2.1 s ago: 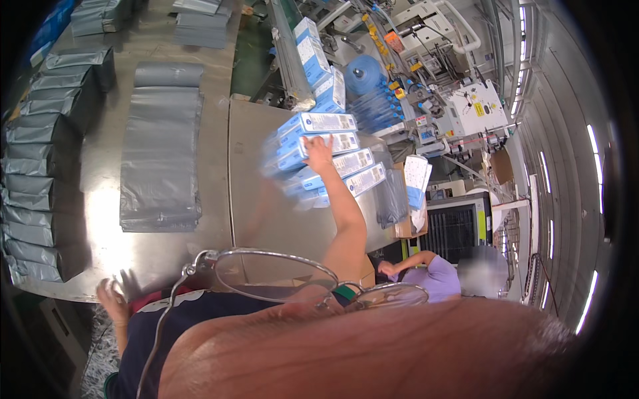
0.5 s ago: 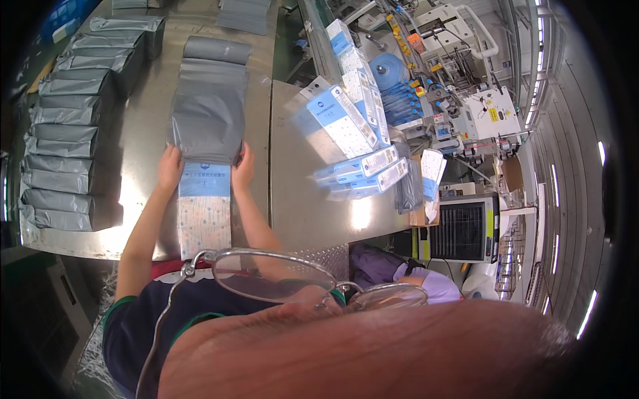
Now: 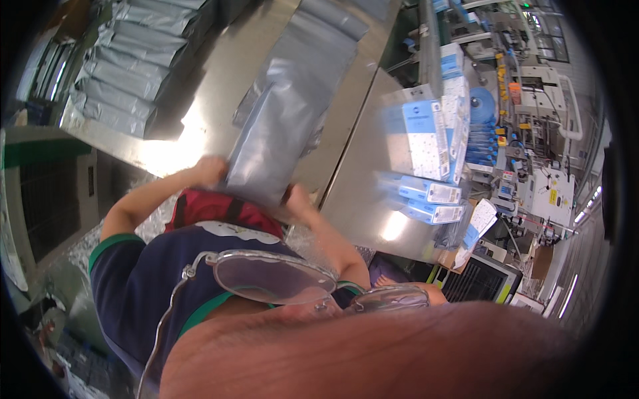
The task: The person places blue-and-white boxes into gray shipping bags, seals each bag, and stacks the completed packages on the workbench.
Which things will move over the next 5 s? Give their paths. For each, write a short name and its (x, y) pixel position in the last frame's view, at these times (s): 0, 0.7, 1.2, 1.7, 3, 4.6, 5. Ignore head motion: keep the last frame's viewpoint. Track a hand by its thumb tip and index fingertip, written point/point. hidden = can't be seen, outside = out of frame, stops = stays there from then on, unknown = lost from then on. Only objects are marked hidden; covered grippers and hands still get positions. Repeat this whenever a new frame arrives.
gray shipping bag: (272, 135) (278, 114) (290, 103) (303, 102) (102, 134) stops
gray shipping bag: hidden hidden hidden (340, 50) (340, 50) (282, 117) (282, 112)
left hand: (221, 175)/(219, 174) (222, 174)/(223, 178) (233, 146)/(237, 143) (261, 104)/(254, 96) (152, 140)/(155, 114) (232, 163)/(222, 163) (226, 169)/(228, 172)
right hand: (284, 192)/(285, 189) (257, 182)/(261, 184) (300, 173)/(299, 169) (292, 149)/(301, 134) (298, 181)/(322, 170) (291, 197)/(295, 197) (235, 166)/(239, 164)

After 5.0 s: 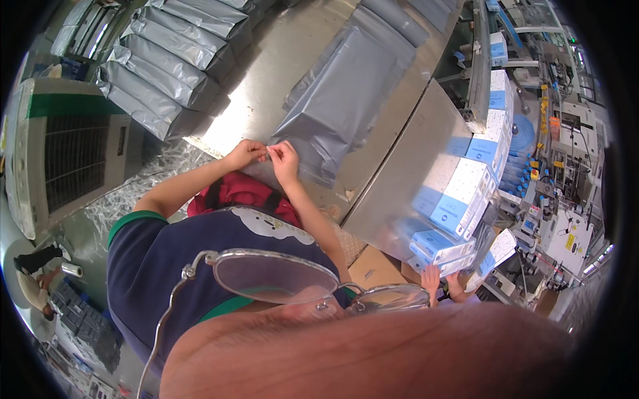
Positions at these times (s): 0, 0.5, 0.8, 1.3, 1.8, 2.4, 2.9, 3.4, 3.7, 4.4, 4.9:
gray shipping bag: (329, 105) (336, 100) (342, 85) (333, 87) (378, 23) outside hidden hidden hidden hidden hidden
blue-and-white box: hidden hidden hidden (445, 179) (445, 179) (441, 198) (404, 128) (340, 123) (322, 144) (302, 155) (310, 155)
gray shipping bag: hidden hidden hidden hidden (340, 86) (340, 86) (340, 86) (340, 86) (340, 86) (360, 65) (349, 63)
left hand: (265, 153)/(265, 157) (270, 135)/(287, 135) (289, 97)/(284, 107) (312, 89)/(312, 93) (369, 14)/outside outside (302, 71)/(301, 68) (319, 92)/(326, 97) (303, 122)/(316, 105) (321, 88)/(320, 74) (301, 120)/(314, 115)
right hand: (275, 152)/(279, 151) (338, 178)/(333, 166) (351, 144)/(351, 151) (348, 124)/(355, 115) (377, 100)/(401, 89) (432, 205)/(455, 206) (427, 134)/(416, 126) (351, 160)/(389, 144) (344, 156)/(350, 146) (342, 122)/(345, 121) (362, 132)/(364, 129)

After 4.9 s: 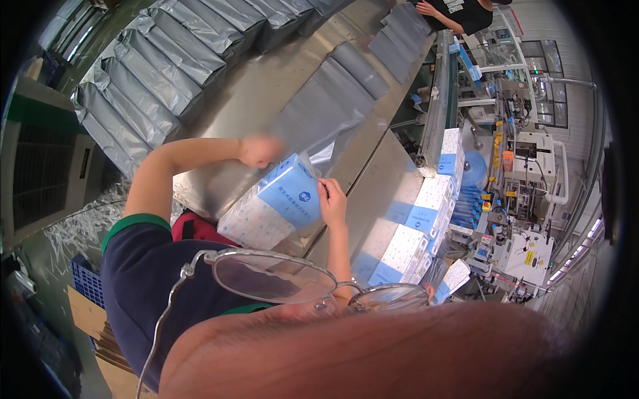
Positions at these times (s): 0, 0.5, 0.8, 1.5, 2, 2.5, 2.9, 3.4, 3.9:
gray shipping bag: (315, 115) (318, 124) (317, 119) (319, 126) (295, 155) (297, 154) (298, 152) (298, 155) (303, 159)
left hand: (263, 167)/(276, 164) (297, 168)/(304, 163) (274, 156)/(279, 151) (274, 144)/(275, 141) (233, 188)/(229, 185) (233, 193)/(231, 197) (235, 199)/(233, 202) (235, 199)/(235, 203) (223, 194)/(231, 186)
right hand: (322, 186)/(323, 182) (322, 184)/(321, 182) (313, 168)/(310, 167) (316, 176)/(321, 174) (280, 224)/(280, 221) (239, 191)/(242, 189) (258, 235)/(263, 231) (269, 243)/(274, 236) (267, 278)/(266, 276)

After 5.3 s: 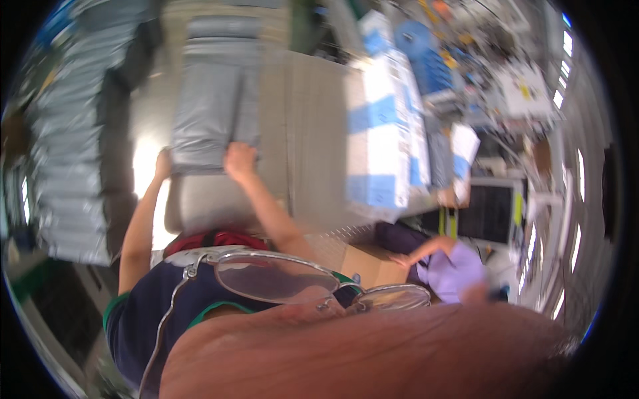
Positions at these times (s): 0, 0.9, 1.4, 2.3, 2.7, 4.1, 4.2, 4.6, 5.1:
gray shipping bag: (207, 118) (213, 136) (148, 8) hidden hidden hidden hidden hidden hidden
blue-and-white box: hidden hidden (250, 160) (240, 191) (243, 186) hidden hidden hidden hidden
gray shipping bag: hidden (237, 88) (237, 88) (252, 90) (258, 98) (241, 135) (244, 136) (242, 117) (240, 126)
left hand: (192, 140)/(192, 138) (220, 140)/(225, 101) (125, 10)/outside (233, 128)/(232, 127) (222, 136)/(220, 134) (196, 193)/(212, 182) (200, 188)/(214, 181) (205, 142)/(205, 147) (211, 143)/(210, 105)
right hand: (250, 153)/(257, 149) (393, 180)/(407, 166) (277, 173)/(263, 168) (257, 140)/(261, 122) (280, 146)/(285, 141) (293, 242)/(284, 230) (280, 207)/(269, 196) (265, 157)/(264, 158) (399, 185)/(423, 180)

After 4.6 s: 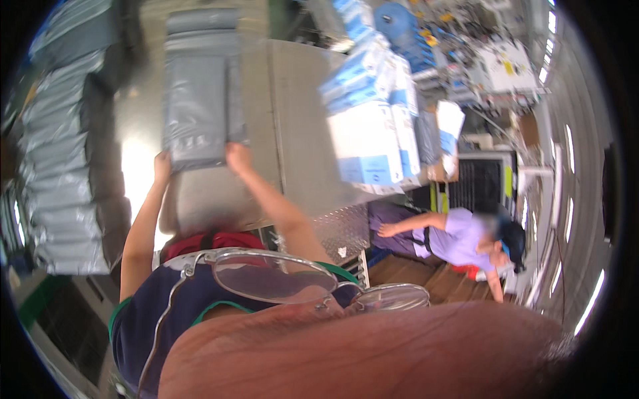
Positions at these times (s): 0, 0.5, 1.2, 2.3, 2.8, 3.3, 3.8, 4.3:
gray shipping bag: (198, 112) (197, 121) (64, 58) hidden hidden hidden hidden hidden
blue-and-white box: hidden (372, 148) (222, 155) (212, 185) hidden hidden hidden hidden
gray shipping bag: hidden (199, 80) (199, 80) (203, 83) (210, 166) (204, 139) (208, 135) (206, 116)
left hand: (168, 149)/(169, 154) (173, 148)/(162, 110) (47, 64)/(66, 29) (191, 130)/(189, 125) (187, 219)/(187, 214) (188, 219)/(186, 223) (173, 213)/(174, 199) (167, 159)/(169, 169)
right hand: (231, 145)/(231, 148) (374, 139)/(397, 130) (254, 164)/(239, 161) (227, 119)/(235, 100) (242, 196)/(239, 190) (215, 217)/(214, 208) (278, 244)/(272, 237) (243, 156)/(245, 160)

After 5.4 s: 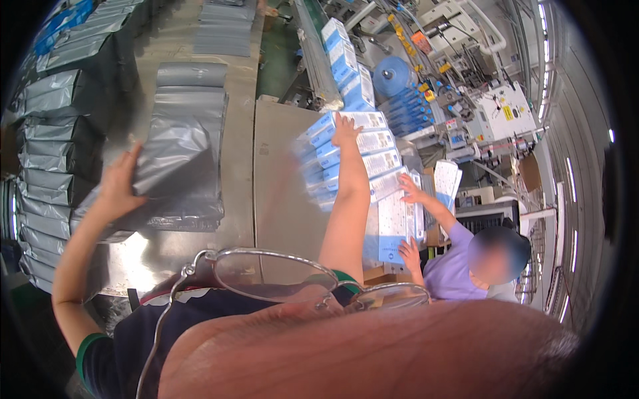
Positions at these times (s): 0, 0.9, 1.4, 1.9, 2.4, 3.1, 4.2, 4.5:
gray shipping bag: (160, 175) (48, 128) (50, 138) stops
blue-and-white box: (347, 125) (259, 124) (195, 252) (188, 256) hidden hidden hidden hidden
gray shipping bag: hidden (175, 165) (177, 144) (169, 157) (187, 232) (168, 203) (174, 189) (155, 207)
left hand: (140, 197)/(138, 138) (30, 126)/(38, 97) (167, 207)/(167, 201) (165, 197)/(164, 195) (169, 283)/(169, 281) (163, 276)/(166, 280) (147, 200)/(151, 193) (135, 220)/(125, 185)
right hand: (335, 139)/(339, 112) (280, 132)/(267, 96) (212, 209)/(218, 186) (212, 187)/(218, 171) (224, 264)/(225, 259) (185, 271)/(189, 271) (203, 236)/(202, 208) (347, 206)/(355, 173)

